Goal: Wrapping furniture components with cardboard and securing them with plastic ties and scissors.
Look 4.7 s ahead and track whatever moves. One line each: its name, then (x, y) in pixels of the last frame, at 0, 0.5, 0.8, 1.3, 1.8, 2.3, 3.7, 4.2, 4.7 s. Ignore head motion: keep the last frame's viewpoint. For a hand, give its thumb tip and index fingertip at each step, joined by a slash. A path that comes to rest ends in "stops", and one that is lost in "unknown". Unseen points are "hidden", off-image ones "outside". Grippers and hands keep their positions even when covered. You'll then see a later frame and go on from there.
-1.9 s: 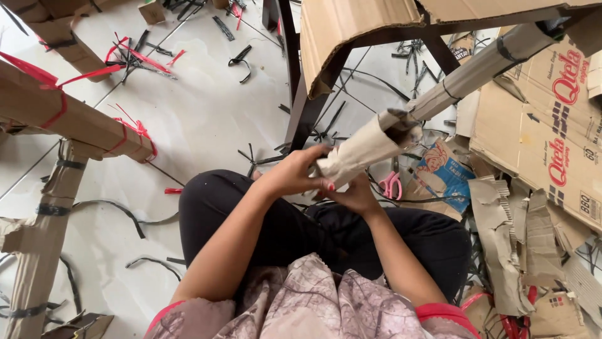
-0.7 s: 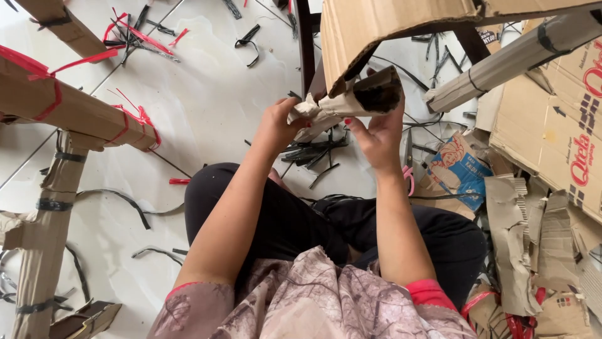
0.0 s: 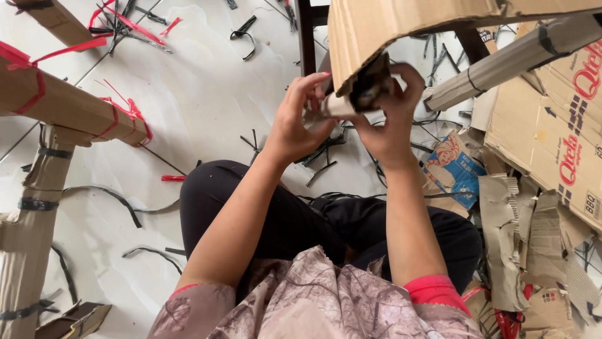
rolled cardboard sleeve: (340, 102) (334, 106) (325, 103) (324, 102) (329, 91) (322, 93) (330, 97) (325, 102) (330, 100)
left hand: (333, 115)/(326, 73) (316, 104)/(318, 90) (310, 96)/(305, 89) (315, 75)/(307, 61) (316, 91)/(321, 64) (319, 118)/(313, 73) (351, 106)/(343, 68) (347, 105)/(335, 59) (350, 104)/(339, 62)
right hand: (345, 107)/(361, 99) (355, 88)/(386, 82) (339, 97)/(375, 67) (351, 76)/(381, 56) (308, 102)/(352, 73) (322, 117)/(340, 73) (319, 118)/(332, 84) (364, 148)/(365, 136) (347, 168)/(348, 167)

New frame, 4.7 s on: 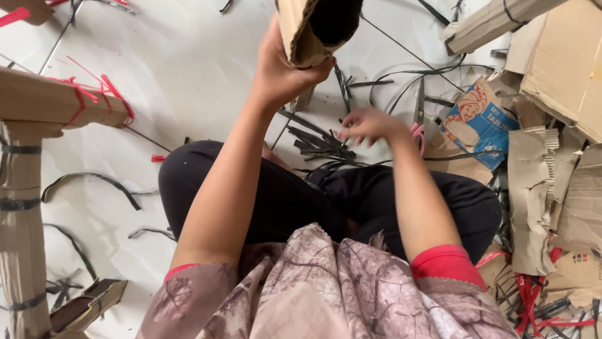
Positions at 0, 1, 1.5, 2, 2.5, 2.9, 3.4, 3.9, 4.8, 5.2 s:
rolled cardboard sleeve: (303, 62) (303, 49) (310, 45) (312, 39) (300, 51) (301, 49) (291, 44) (297, 23) (320, 21) (321, 18)
black plastic tie: hidden (314, 80) (356, 85) (390, 14) outside (255, 54) (251, 65) (346, 51) (371, 43) (358, 38)
left hand: (329, 64)/(308, 11) (321, 51)/(305, 27) (329, 51)/(310, 7) (332, 47)/outside (283, 3)/outside (295, 15)/(295, 7) (289, 34)/(286, 25) (327, 46)/(329, 40) (334, 34)/(327, 50) (330, 35)/(324, 45)
right hand: (342, 135)/(345, 132) (324, 92)/(321, 90) (380, 97)/(382, 74) (400, 11)/(388, 19) outside (344, 8)/outside (300, 17)/outside (341, 22)/(345, 4) (417, 50)/(408, 67) (385, 98)/(382, 90)

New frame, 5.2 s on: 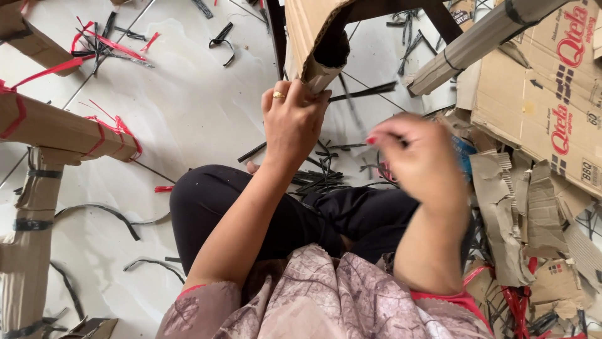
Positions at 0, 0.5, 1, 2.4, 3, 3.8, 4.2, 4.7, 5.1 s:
rolled cardboard sleeve: (318, 80) (313, 81) (312, 79) (289, 107) stops
black plastic tie: (346, 94) (331, 97) (331, 102) (311, 101) (277, 116) (281, 98) (287, 131) (283, 124) (308, 98)
left hand: (324, 92)/(319, 100) (325, 110)/(333, 98) (321, 107)/(326, 104) (283, 97)/(289, 106) (185, 193)/(189, 165) (244, 200)/(224, 198) (218, 227)/(215, 227) (133, 169)/(125, 132) (299, 111)/(291, 104)
right hand: (371, 139)/(369, 133) (310, 128)/(305, 135) (319, 133)/(317, 135) (338, 104)/(335, 113) (312, 124)/(323, 120) (299, 96)/(324, 84) (309, 100)/(319, 90) (312, 92)/(314, 91) (308, 96)/(321, 80)

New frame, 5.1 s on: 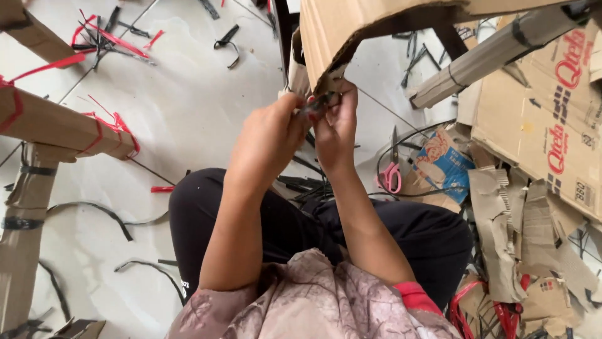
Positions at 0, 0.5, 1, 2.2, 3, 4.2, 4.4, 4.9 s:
black plastic tie: (315, 105) (308, 94) (306, 93) (310, 101) (313, 102) (321, 106) (319, 99) (315, 94)
left hand: (307, 118)/(298, 111) (273, 80)/(294, 96) (254, 80)/(274, 95) (290, 81)/(280, 113) (309, 108)/(310, 106) (309, 112)/(312, 108) (319, 113)/(316, 106) (267, 70)/(280, 81)
right hand: (316, 104)/(329, 88) (345, 100)/(356, 103) (342, 108)/(353, 102) (351, 97)/(350, 113) (316, 122)/(319, 118) (326, 113)/(318, 113) (322, 115)/(313, 119) (353, 109)/(345, 105)

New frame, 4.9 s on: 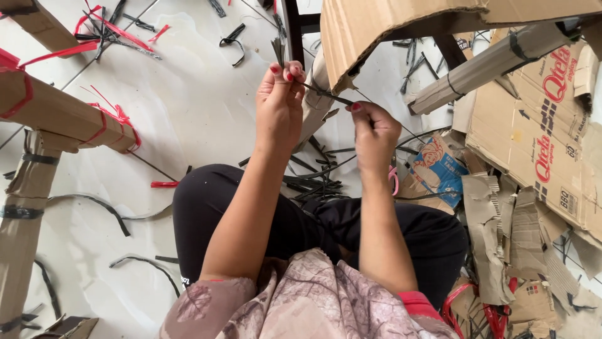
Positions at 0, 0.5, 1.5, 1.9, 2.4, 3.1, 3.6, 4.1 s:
black plastic tie: (322, 92) (324, 96) (315, 90) (319, 91) (323, 90) (315, 91) (307, 89) (316, 88)
pink-handled scissors: (393, 173) (393, 173) (425, 147) (358, 187) (321, 152) (341, 177) (339, 168) (347, 164)
left hand: (278, 66)/(290, 77) (277, 78)/(295, 94) (289, 78)/(316, 100) (308, 112)/(312, 123) (298, 120)/(303, 132) (320, 95)/(311, 102) (296, 119)/(300, 118) (293, 132)/(294, 131)
right hand: (357, 108)/(349, 105) (377, 129)/(366, 136) (409, 161)/(427, 160) (368, 216)/(360, 202) (331, 188)/(342, 186) (366, 205)/(349, 210) (350, 206)/(347, 201) (356, 193)/(362, 196)

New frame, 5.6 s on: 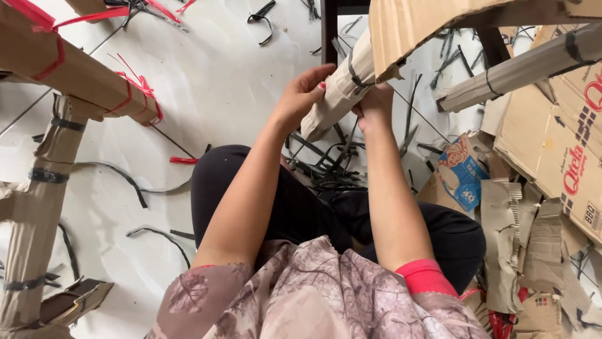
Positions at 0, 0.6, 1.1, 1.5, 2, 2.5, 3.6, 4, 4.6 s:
black plastic tie: (355, 130) (355, 122) (333, 63) (356, 120) (372, 117) (354, 113) (339, 126) (343, 119) (337, 124)
left hand: (322, 87)/(334, 66) (328, 80)/(331, 74) (328, 80)/(318, 74) (325, 76)/(316, 65) (332, 75)/(337, 59) (324, 95)/(323, 84) (342, 123)/(336, 126) (338, 119)/(334, 120) (338, 122)/(333, 127)
right hand: (371, 74)/(358, 80) (377, 72)/(371, 73) (375, 84)/(372, 83) (375, 81)/(373, 81) (394, 50)/(392, 51) (353, 107)/(356, 100) (340, 131)/(338, 135) (349, 127)/(360, 124) (339, 114)/(335, 125)

